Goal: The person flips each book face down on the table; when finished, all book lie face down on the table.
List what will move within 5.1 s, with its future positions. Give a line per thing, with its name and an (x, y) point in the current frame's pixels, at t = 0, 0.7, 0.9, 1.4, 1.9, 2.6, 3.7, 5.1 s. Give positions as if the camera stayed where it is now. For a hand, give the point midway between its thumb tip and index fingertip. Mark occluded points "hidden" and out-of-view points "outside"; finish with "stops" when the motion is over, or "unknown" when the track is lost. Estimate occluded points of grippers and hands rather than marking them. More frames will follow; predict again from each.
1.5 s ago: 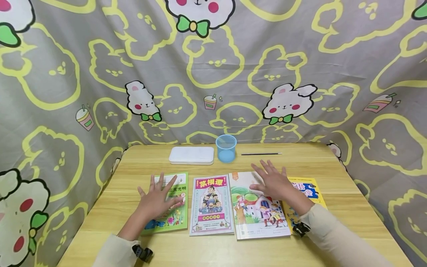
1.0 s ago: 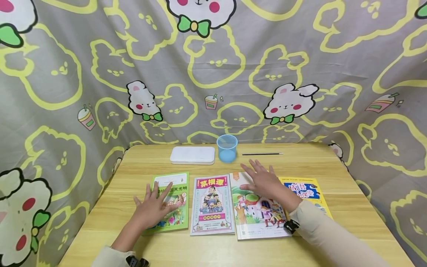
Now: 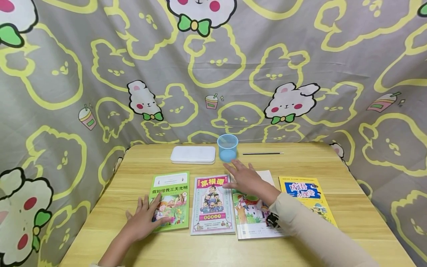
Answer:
left hand: (164, 207) (157, 217) stops

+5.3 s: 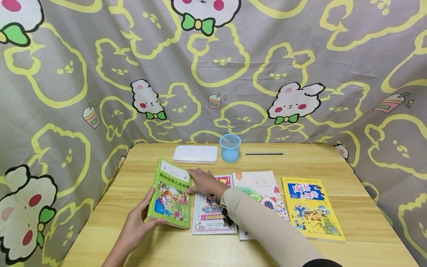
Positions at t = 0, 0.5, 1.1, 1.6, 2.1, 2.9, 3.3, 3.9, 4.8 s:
left hand: (159, 205) (163, 205) (166, 206) (167, 208) (167, 211) (171, 212) (173, 214) (176, 219) unknown
right hand: (185, 181) (180, 180) (172, 166) (172, 160) (173, 161) (177, 166) (182, 169) (186, 176) (189, 182)

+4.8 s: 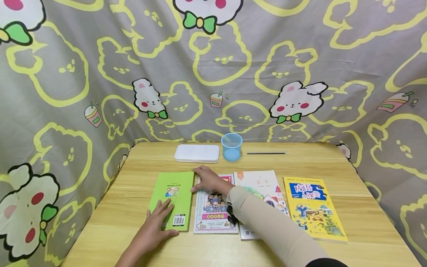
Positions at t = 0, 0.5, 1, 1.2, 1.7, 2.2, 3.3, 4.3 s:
right hand: (190, 181) (191, 182) (191, 181) (195, 180) (207, 178) (217, 179) (226, 183) (226, 183)

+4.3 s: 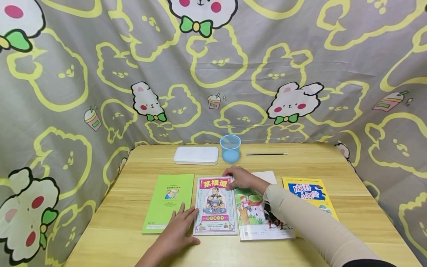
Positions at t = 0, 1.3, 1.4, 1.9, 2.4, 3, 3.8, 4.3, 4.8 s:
pale blue book with pink title: (216, 204) (216, 203) (216, 203) (216, 202) (216, 200) (214, 199) (213, 199) (209, 198) (201, 197)
left hand: (199, 228) (199, 222) (199, 221) (198, 212) (201, 209) stops
right hand: (224, 184) (224, 184) (224, 184) (224, 184) (223, 184) (219, 181) (210, 173) (205, 166) (201, 166)

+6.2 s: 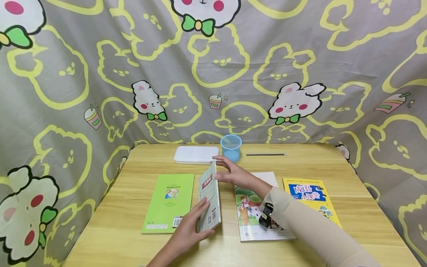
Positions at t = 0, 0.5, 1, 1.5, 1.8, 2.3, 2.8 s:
left hand: (212, 219) (213, 222) (212, 224) (210, 225) stops
right hand: (213, 167) (219, 169) (226, 176) (229, 179) (228, 181) stops

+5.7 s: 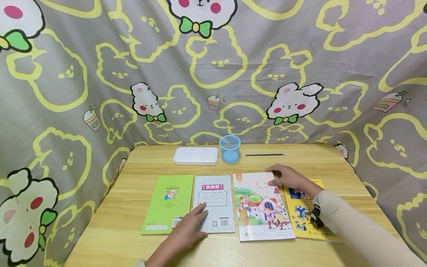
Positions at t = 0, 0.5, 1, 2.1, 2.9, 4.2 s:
left hand: (208, 226) (214, 224) (236, 225) (247, 229) (248, 225) (249, 218)

